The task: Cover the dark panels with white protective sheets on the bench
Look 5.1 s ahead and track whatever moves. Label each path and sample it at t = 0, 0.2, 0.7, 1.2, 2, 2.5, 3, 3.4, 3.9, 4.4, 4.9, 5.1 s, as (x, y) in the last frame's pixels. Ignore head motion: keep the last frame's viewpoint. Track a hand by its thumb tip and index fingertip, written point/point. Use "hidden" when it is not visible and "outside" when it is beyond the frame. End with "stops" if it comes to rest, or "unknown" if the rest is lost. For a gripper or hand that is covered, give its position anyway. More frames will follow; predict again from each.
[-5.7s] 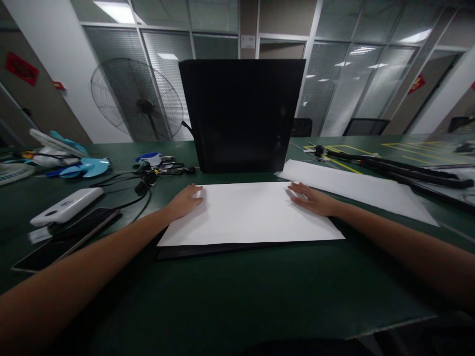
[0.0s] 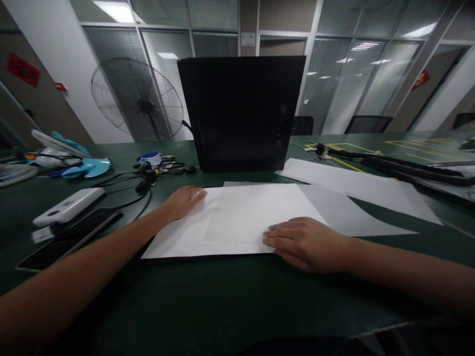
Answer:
translucent white film sheet: (289, 211) (275, 215) (271, 217) (259, 232) (252, 220) (249, 220) (244, 222) stops
left hand: (204, 194)/(203, 191) (207, 199)/(202, 190) (201, 200)/(199, 190) (202, 198)/(200, 191) (204, 199)/(199, 190) (197, 200)/(200, 189) (196, 197)/(204, 192) (197, 198)/(200, 192) (193, 200)/(203, 191) (190, 200)/(201, 191) (198, 199)/(204, 191) (199, 200)/(204, 191)
right hand: (281, 254)/(263, 246) (283, 265)/(259, 250) (296, 194)/(298, 187) (288, 200)/(289, 188) (286, 217)/(272, 200) (295, 207)/(284, 194) (296, 205)/(284, 192) (295, 204)/(284, 190) (295, 198)/(286, 187) stops

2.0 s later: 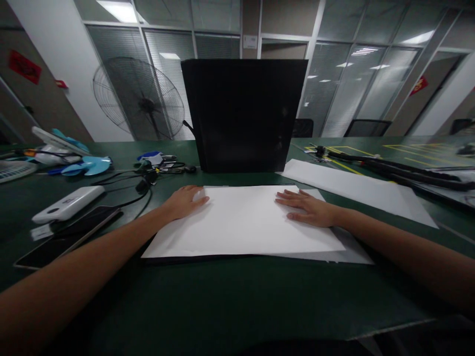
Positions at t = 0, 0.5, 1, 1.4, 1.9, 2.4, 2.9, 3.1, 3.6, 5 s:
translucent white film sheet: (258, 219) (253, 219) (249, 220) (245, 220) (248, 220) (244, 222) (245, 221) (247, 221) (248, 221) (243, 226)
left hand: (207, 198)/(202, 190) (200, 199)/(203, 188) (200, 196)/(206, 191) (200, 197)/(203, 191) (196, 199)/(206, 190) (193, 199)/(204, 190) (201, 198)/(207, 190) stops
right hand: (289, 217)/(275, 200) (297, 207)/(286, 194) (298, 205)/(286, 192) (297, 204)/(286, 190) (297, 199)/(288, 188) (296, 199)/(288, 185) (297, 200)/(289, 185) (298, 200)/(289, 186) (298, 201)/(290, 187) (302, 194)/(297, 181)

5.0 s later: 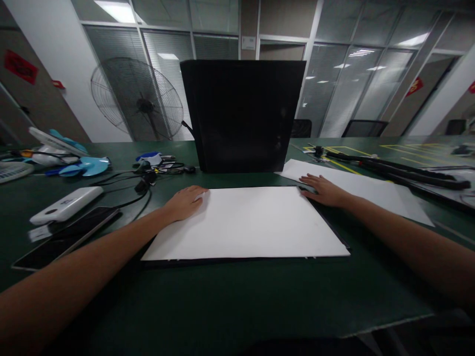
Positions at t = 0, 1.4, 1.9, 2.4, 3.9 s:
translucent white film sheet: (356, 187) (356, 184) (298, 199) (279, 208) (255, 214)
left hand: (201, 199)/(208, 191) (202, 198)/(208, 191) (205, 190)/(208, 192) (213, 203)/(211, 189) (204, 197)/(207, 192)
right hand: (302, 193)/(297, 181) (314, 182)/(314, 180) (290, 230)/(286, 230) (298, 215)/(278, 202) (295, 202)/(287, 190)

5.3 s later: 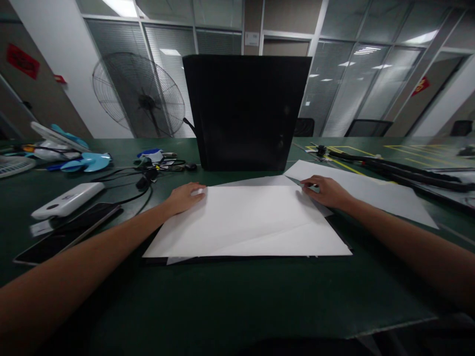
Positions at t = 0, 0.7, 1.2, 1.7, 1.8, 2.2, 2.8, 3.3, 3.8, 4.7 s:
translucent white film sheet: (249, 211) (253, 222) (250, 220) (250, 219) (251, 219) (254, 218) (251, 219) (251, 217) stops
translucent white film sheet: (360, 188) (360, 188) (360, 188) (360, 188) (360, 188) (360, 188) (360, 188) (360, 188) (362, 187) (334, 193)
right hand: (303, 190)/(299, 185) (300, 200)/(296, 197) (301, 199)/(294, 188) (300, 199)/(292, 188) (300, 199)/(293, 188) (301, 197)/(294, 186) (301, 192)/(301, 192) (299, 195)/(295, 185) (316, 186)/(319, 183) (298, 209)/(295, 206)

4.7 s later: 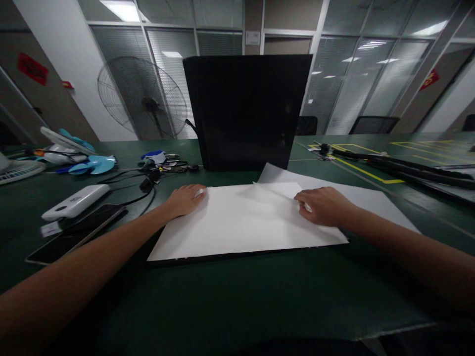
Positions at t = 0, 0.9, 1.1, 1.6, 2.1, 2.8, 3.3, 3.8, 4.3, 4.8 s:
translucent white film sheet: (330, 196) (283, 213) (275, 219) (262, 216) (253, 219) (247, 218) (246, 218) (242, 217) (246, 212) (240, 200)
left hand: (204, 192)/(204, 188) (203, 191)/(202, 190) (206, 195)/(202, 189) (194, 197)/(200, 188) (198, 196)/(200, 188) (193, 192)/(199, 189) (192, 194)/(198, 188) (193, 193)/(199, 188) (197, 190)/(202, 186) (190, 187)/(195, 184)
right hand: (299, 210)/(296, 207) (281, 234)/(270, 210) (284, 253)/(263, 214) (299, 195)/(293, 190) (297, 197)/(289, 191) (299, 197)/(293, 182) (297, 198)/(293, 181) (286, 262)/(257, 220) (288, 249)/(267, 238) (305, 224)/(286, 224)

